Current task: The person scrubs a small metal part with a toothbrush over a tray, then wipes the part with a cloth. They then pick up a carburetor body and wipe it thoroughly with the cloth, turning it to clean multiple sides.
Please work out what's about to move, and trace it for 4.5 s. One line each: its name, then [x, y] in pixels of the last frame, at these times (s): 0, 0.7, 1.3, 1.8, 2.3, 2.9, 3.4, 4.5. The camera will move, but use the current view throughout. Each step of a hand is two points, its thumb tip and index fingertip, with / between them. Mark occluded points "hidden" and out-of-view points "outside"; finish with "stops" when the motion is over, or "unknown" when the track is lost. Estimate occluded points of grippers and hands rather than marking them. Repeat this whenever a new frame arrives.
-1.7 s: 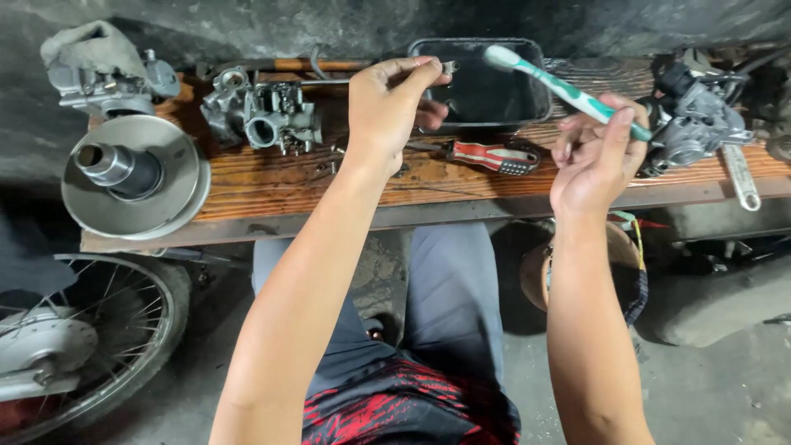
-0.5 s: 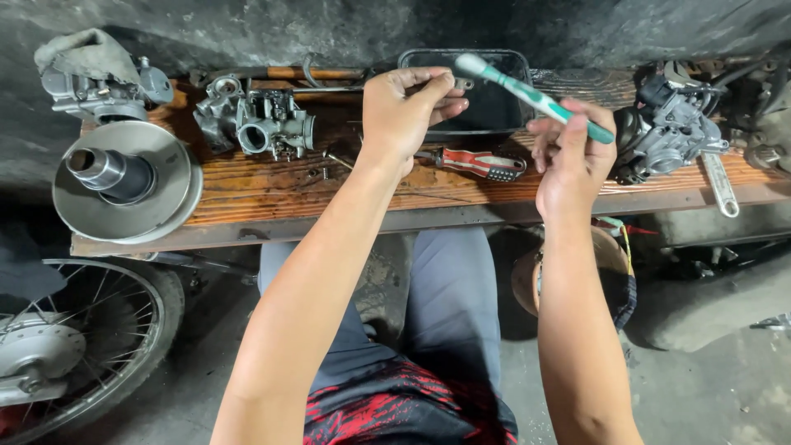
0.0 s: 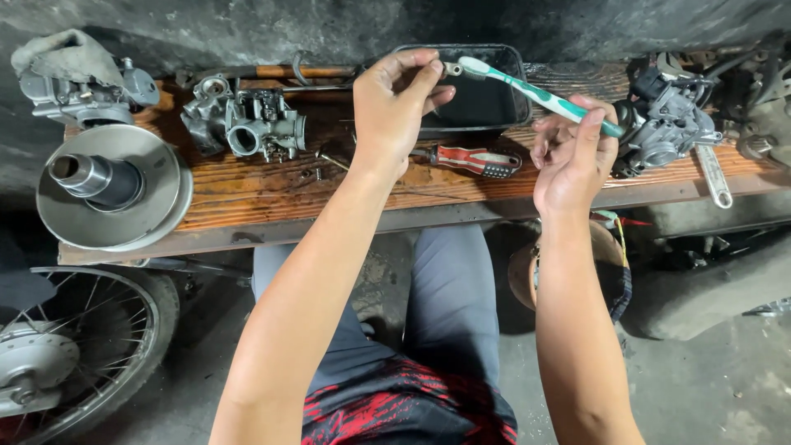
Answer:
green and white toothbrush: [541, 96] [540, 95] [527, 106] [520, 103] [538, 95] [542, 98] [521, 100] [465, 137]
small metal part: [451, 69] [437, 63] [449, 87] hidden hidden [446, 71] hidden hidden
left hand: [438, 66]/[438, 59] [442, 69]/[442, 46] [449, 92]/[438, 52] [449, 95]/[439, 55] [459, 97]/[465, 79] [443, 75]/[450, 56] [444, 89]/[456, 59] [440, 85]/[442, 61]
right hand: [599, 111]/[574, 109] [601, 113]/[574, 110] [583, 117]/[558, 114] [569, 117]/[550, 113] [593, 110]/[567, 105] [596, 110]/[570, 106] [567, 116]/[551, 110] [469, 177]/[472, 140]

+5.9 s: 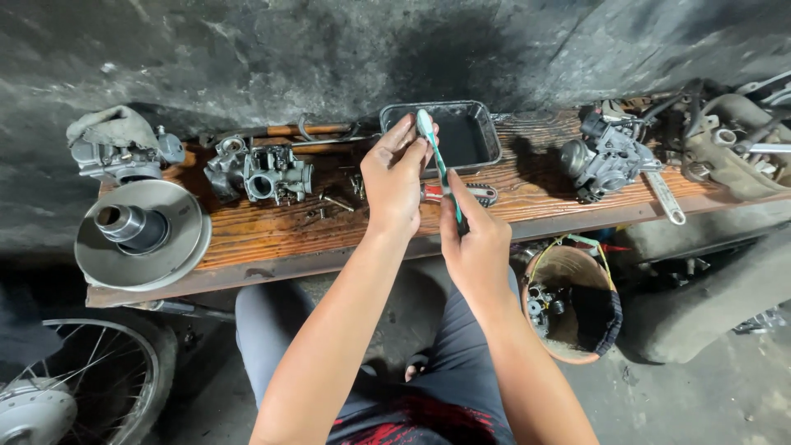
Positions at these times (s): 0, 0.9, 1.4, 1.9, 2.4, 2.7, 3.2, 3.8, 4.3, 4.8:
green and white toothbrush: [442, 171] [470, 149] [462, 155] [478, 160] [480, 163] [476, 165] [447, 176] [457, 165] stops
small metal part: hidden [418, 127] [415, 126] [423, 124] [432, 116] [431, 119] [431, 126] [431, 135] stops
left hand: [424, 138]/[414, 116] [414, 141]/[410, 116] [412, 141]/[414, 116] [422, 133]/[427, 103] [430, 119]/[435, 109] [423, 120]/[423, 116] [422, 123]/[419, 127] [423, 139]/[414, 137] [426, 139]/[418, 137] [431, 140]/[419, 135]
right hand: [449, 203]/[449, 177] [479, 178]/[473, 154] [472, 183]/[465, 160] [487, 179]/[481, 158] [491, 186]/[487, 166] [485, 195]/[490, 173] [452, 207]/[454, 197] [462, 191]/[461, 182] [465, 194]/[461, 183] [468, 190]/[465, 179]

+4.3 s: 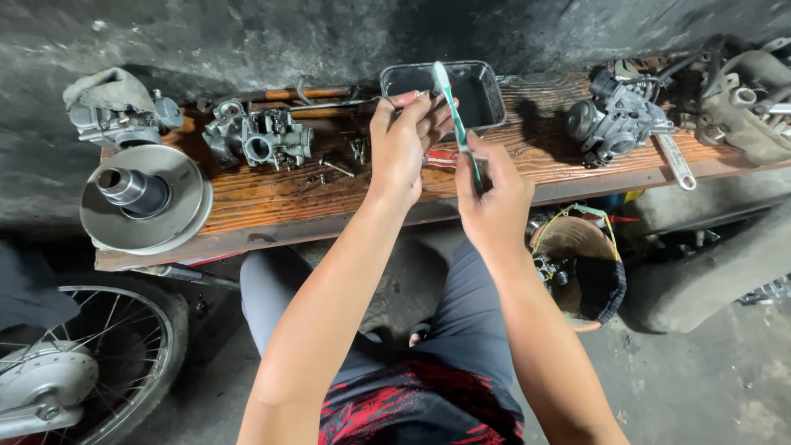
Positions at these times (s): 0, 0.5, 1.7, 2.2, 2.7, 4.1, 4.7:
green and white toothbrush: [460, 129] [463, 126] [456, 138] [456, 138] [479, 126] [496, 118] [485, 110]
small metal part: [428, 95] [433, 96] [421, 86] [421, 87] [425, 87] [443, 82] [436, 87]
left hand: [425, 99]/[418, 97] [431, 99]/[419, 95] [420, 90]/[416, 87] [420, 91]/[418, 87] [424, 96]/[427, 84] [437, 92]/[433, 70] [426, 92]/[433, 84]
right hand: [465, 155]/[461, 143] [469, 151]/[465, 139] [466, 169]/[464, 157] [466, 167]/[465, 158] [492, 155]/[488, 142] [505, 139]/[510, 132] [501, 122]/[503, 106]

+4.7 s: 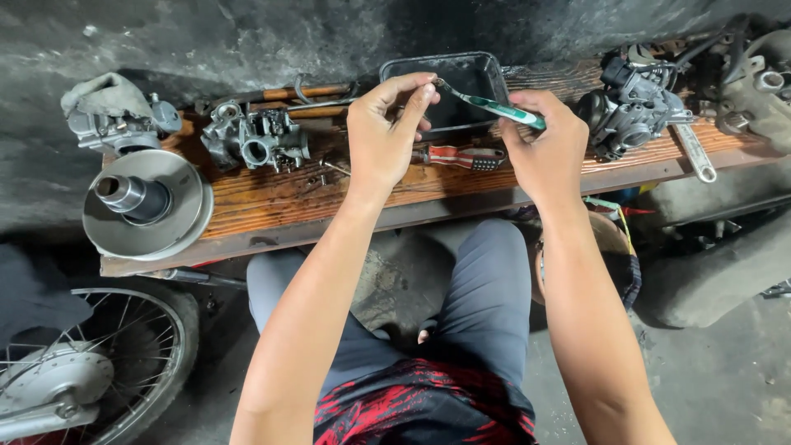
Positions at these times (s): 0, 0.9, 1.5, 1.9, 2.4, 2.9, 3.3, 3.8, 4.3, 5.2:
small metal part: [436, 83] [430, 119] [402, 130] [333, 191] [257, 181] [208, 166] [204, 152] [282, 163] [349, 173] [393, 180]
gray cloth rag: [106, 95] [106, 95] [106, 95] [106, 95] [105, 93] [31, 86] outside [298, 185] [323, 186] [352, 222]
left hand: [426, 89]/[434, 80] [423, 124]/[423, 102] [334, 108]/[332, 92] [184, 93]/[161, 76] [187, 108]/[161, 102] [66, 105]/outside outside [307, 188]/[277, 132] [306, 165]/[344, 169] [345, 189]/[371, 194]
right hand: [507, 118]/[508, 100] [443, 123]/[437, 117] [414, 135]/[407, 131] [336, 194]/[331, 191] [261, 183]/[259, 183] [220, 169]/[223, 169] [227, 155]/[237, 157] [312, 173]/[319, 164] [357, 183]/[355, 178] [401, 180]/[402, 178]

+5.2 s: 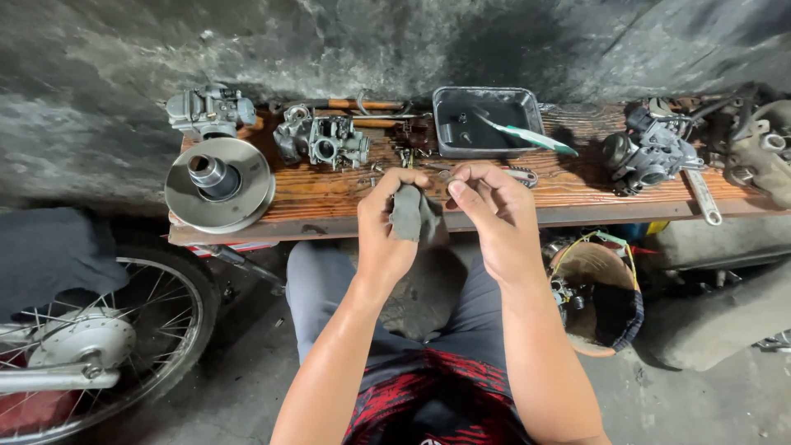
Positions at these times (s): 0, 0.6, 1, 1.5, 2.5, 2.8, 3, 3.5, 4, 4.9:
small metal part: [447, 184] [447, 182] [432, 181] [439, 197] [440, 191] [442, 191] [432, 189] [445, 198] stops
gray cloth rag: [414, 214] [441, 215] [441, 230] [446, 216] [451, 212] [455, 220] [459, 221] [460, 221] [460, 219] [464, 214]
left hand: [410, 186]/[431, 192] [420, 173]/[443, 175] [413, 176]/[421, 187] [433, 191]/[436, 197] [434, 185]/[435, 193] [432, 185]/[436, 190] [422, 182]/[424, 182] [446, 203]/[442, 194] [441, 200]/[443, 185] [435, 196]/[441, 190]
right hand: [455, 185]/[456, 184] [455, 188]/[456, 190] [437, 215]/[442, 198] [444, 201]/[446, 188] [438, 194]/[440, 191] [441, 201]/[440, 206] [456, 198]/[452, 202] [469, 195]/[460, 190] [471, 193]/[467, 186] [470, 183]/[473, 180]

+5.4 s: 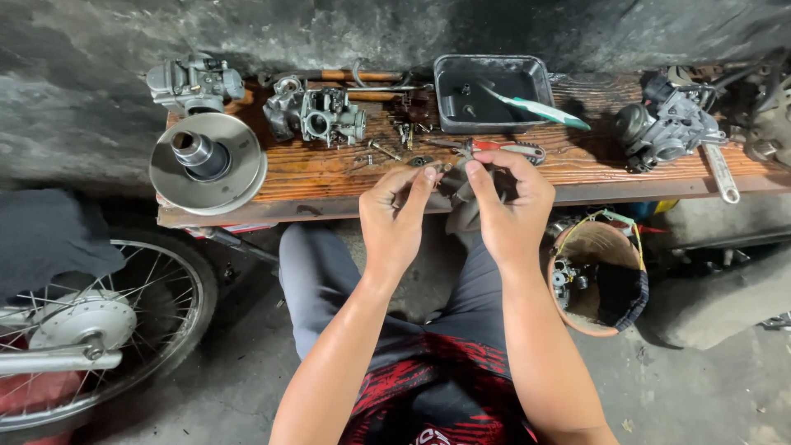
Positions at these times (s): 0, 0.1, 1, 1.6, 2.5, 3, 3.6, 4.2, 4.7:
small metal part: [439, 171] [440, 170] [455, 170] [441, 168] [438, 181] [436, 182] [438, 185] [442, 181] [443, 174]
left hand: [432, 171]/[440, 169] [433, 171]/[439, 171] [461, 182]/[448, 176] [439, 176]/[437, 170] [434, 187]/[425, 158] [432, 191]/[417, 168] [436, 194]/[428, 173] [440, 190]/[422, 165] [440, 183]/[430, 161]
right hand: [469, 162]/[473, 156] [455, 169]/[457, 158] [467, 166]/[471, 154] [467, 178]/[476, 169] [448, 169]/[456, 163] [467, 166]/[480, 166] [443, 188]/[450, 176] [469, 171]/[469, 161] [479, 165]/[481, 156]

